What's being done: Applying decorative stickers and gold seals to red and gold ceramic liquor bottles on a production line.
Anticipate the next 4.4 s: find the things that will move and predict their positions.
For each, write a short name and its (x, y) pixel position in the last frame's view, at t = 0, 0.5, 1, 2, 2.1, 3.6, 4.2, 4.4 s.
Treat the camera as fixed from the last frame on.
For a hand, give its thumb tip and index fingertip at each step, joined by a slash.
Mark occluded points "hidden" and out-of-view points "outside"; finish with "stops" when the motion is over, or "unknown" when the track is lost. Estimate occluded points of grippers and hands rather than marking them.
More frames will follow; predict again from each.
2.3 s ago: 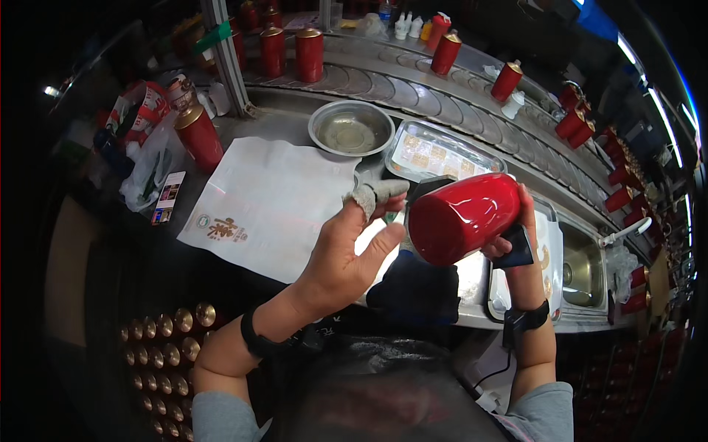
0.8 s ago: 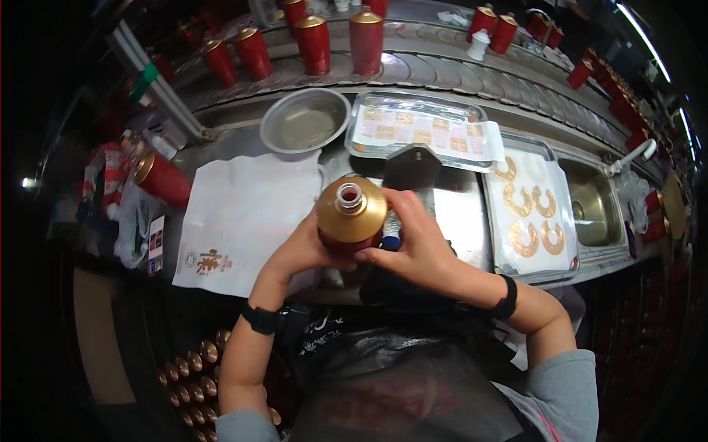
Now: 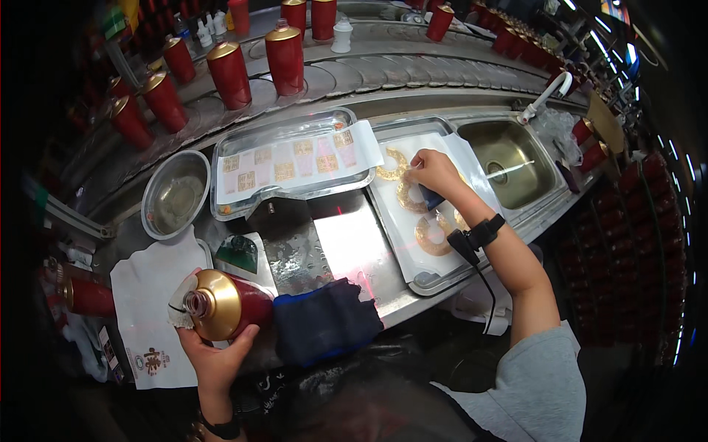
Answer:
red ceramic bottle with gold shoulder: (230, 306) (232, 309) (228, 299) (200, 323) (200, 321) (190, 296) (184, 293) (183, 294)
dark blue scraper card: (433, 197) (444, 163) (442, 160) hidden hidden hidden hidden hidden
gold C-shaped decal: (392, 165) (399, 156) (407, 145) (184, 351) (186, 348) (156, 305) (147, 302) (148, 301)
left hand: (249, 327)/(193, 285) (258, 334)/(196, 281) (258, 332)/(198, 272) (198, 339)/(178, 318) (197, 334)/(175, 312) (178, 299)/(149, 267) stops
right hand: (407, 174)/(416, 164) (415, 152)/(413, 134) (419, 137)/(419, 132) (243, 315)/(217, 269) (242, 308)/(214, 265) (199, 279)/(198, 220) (192, 282)/(190, 221) (190, 282)/(189, 221)

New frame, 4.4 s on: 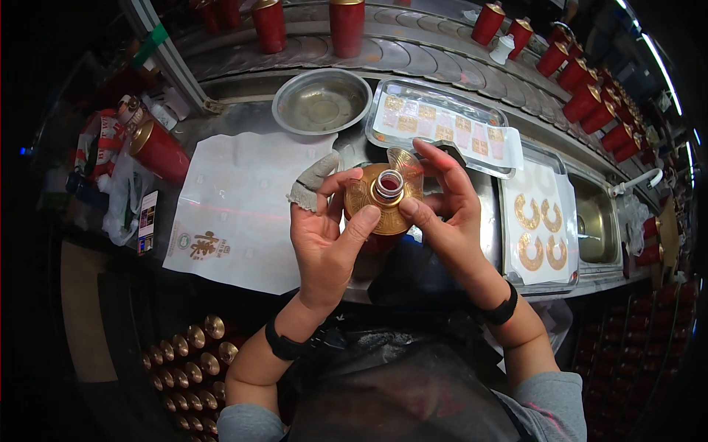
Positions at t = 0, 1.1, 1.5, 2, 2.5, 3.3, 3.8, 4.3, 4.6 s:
red ceramic bottle with gold shoulder: (378, 211) (366, 200) (360, 198) (365, 196) (372, 197) (377, 201) (363, 220) stops
dark blue scraper card: hidden hidden hidden hidden hidden (435, 237) (429, 260) (422, 284) (417, 284)
gold C-shaped decal: (384, 212) (371, 195) (370, 191) (371, 190) (375, 197) (381, 196) (363, 217) (365, 221) (370, 219)
left hand: (373, 210)/(331, 159) (352, 189)/(329, 153) (368, 208)/(332, 154) (365, 249)/(319, 172) (351, 231)/(340, 189) (401, 246)/(402, 226) (353, 255)/(369, 163) (364, 230)/(361, 175) (378, 228)/(366, 174)
right hand: (400, 204)/(417, 144) (394, 194)/(409, 139) (388, 204)/(411, 133) (385, 204)/(410, 131) (384, 206)/(407, 134) (412, 170)/(398, 135) (406, 220)/(412, 164) (399, 229)/(396, 212) (408, 197)/(422, 190)

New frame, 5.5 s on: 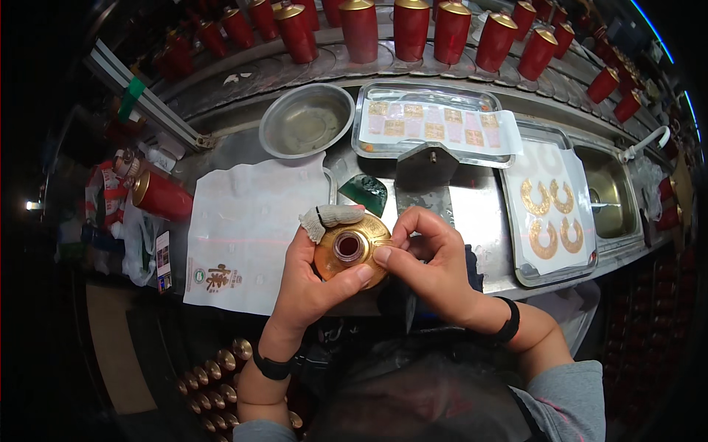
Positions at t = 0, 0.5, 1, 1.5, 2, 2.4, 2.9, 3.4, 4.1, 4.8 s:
dark blue scraper card: (410, 309) (411, 312) hidden hidden hidden hidden hidden hidden (416, 231) (425, 250)
left hand: (368, 269)/(353, 207) (348, 280)/(355, 216) (350, 282)/(353, 219) (350, 282)/(350, 214) (351, 279)/(348, 211) (348, 277)/(347, 211) (351, 278)/(348, 210) (351, 274)/(349, 210) (356, 275)/(353, 211) (378, 293)/(356, 216)
right hand: (376, 252)/(394, 247) (373, 256)/(389, 229) (361, 279)/(381, 226) (363, 274)/(377, 223) (365, 264)/(377, 223) (364, 259)/(376, 221) (363, 278)/(376, 226) (370, 258)/(380, 221) (402, 238)/(415, 211) (415, 249)/(419, 233)

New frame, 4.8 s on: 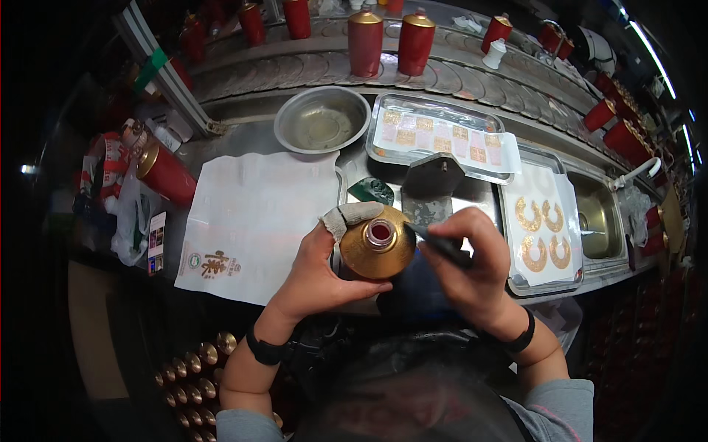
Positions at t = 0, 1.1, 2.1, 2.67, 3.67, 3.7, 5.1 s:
red ceramic bottle with gold shoulder: (375, 248) (391, 226) (391, 221) (372, 222) (389, 252) (387, 253) (379, 250)
dark blue scraper card: (440, 245) (419, 250) (399, 257) (384, 262) (439, 202) (434, 199) (403, 165)
gold C-shaped decal: (376, 250) (395, 223) (392, 219) (373, 220) (390, 257) (388, 258) (380, 252)
left hand: (390, 285)/(377, 210) (409, 265)/(386, 193) (408, 253)/(361, 202) (367, 241)/(356, 203) (400, 287)/(388, 212) (397, 290)/(387, 211) (389, 288)/(365, 216)
right hand: (431, 245)/(438, 229) (404, 258)/(414, 249) (392, 268)/(395, 255) (379, 278)/(385, 264) (416, 202)/(428, 188) (413, 197)/(425, 183) (382, 191)/(386, 171)

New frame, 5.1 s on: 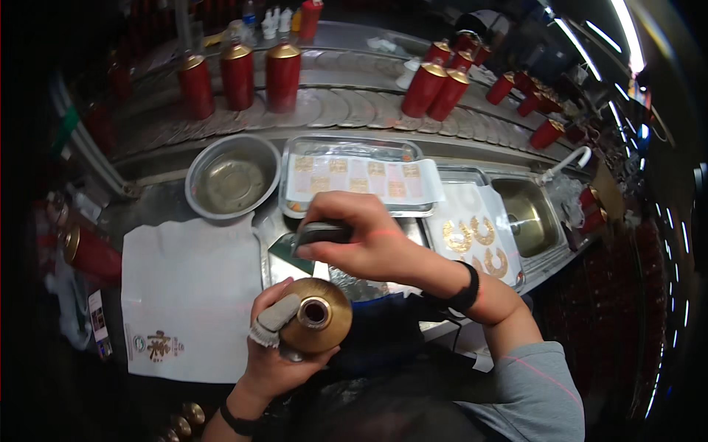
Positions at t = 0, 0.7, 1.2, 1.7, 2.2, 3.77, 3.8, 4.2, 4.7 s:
red ceramic bottle with gold shoulder: (314, 319) (311, 305) (308, 293) (386, 313) (379, 290) (374, 283) stops
dark blue scraper card: (321, 235) (349, 357) (421, 318) hidden hidden hidden hidden hidden hidden
gold C-shaped decal: (315, 322) (314, 298) (307, 285) hidden hidden hidden hidden hidden hidden
left hand: (334, 350)/(292, 292) (338, 321)/(289, 285) (341, 318)/(281, 271) (407, 298)/(349, 254) (391, 264)/(344, 242) (132, 333)/(118, 319) (132, 333)/(117, 319) (121, 331)/(113, 321) (134, 292)/(130, 265)
right hand: (304, 268)/(303, 244) (353, 360)/(352, 359) (403, 299)/(408, 297) (399, 371)/(412, 301) (401, 352)/(404, 279) (407, 340)/(411, 265) (407, 340)/(411, 266) (405, 341)/(407, 269) (398, 341)/(403, 267)

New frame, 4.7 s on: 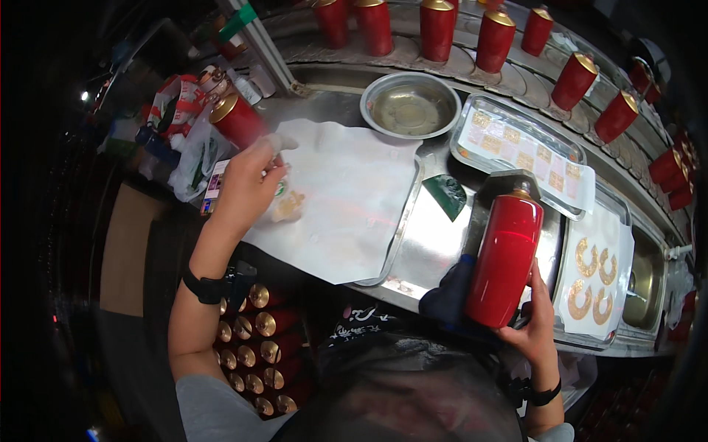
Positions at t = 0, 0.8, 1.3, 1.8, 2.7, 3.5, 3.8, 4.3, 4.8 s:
red ceramic bottle with gold shoulder: (504, 259) (507, 261) (504, 253) (504, 253) (504, 253) (496, 246) (495, 246) (491, 247) (490, 242)
gold calligraphy decal with green seal: (288, 202) (412, 115) (455, 125) (530, 268) (499, 256) (492, 256) (491, 257) (482, 260) (484, 258)
left hand: (282, 165)/(289, 142) (392, 116)/(386, 98) (453, 88)/(454, 65) (488, 272)/(490, 215) (449, 284)/(466, 239) (476, 304)/(495, 243) (472, 305)/(491, 237) unknown
right hand: (492, 324)/(535, 258) (483, 335)/(529, 263) (554, 267)/(550, 247) (581, 248)/(547, 232) (520, 210)/(523, 189) (495, 291)/(515, 222) (492, 297)/(512, 229) (482, 303)/(503, 235) (482, 297)/(501, 233)

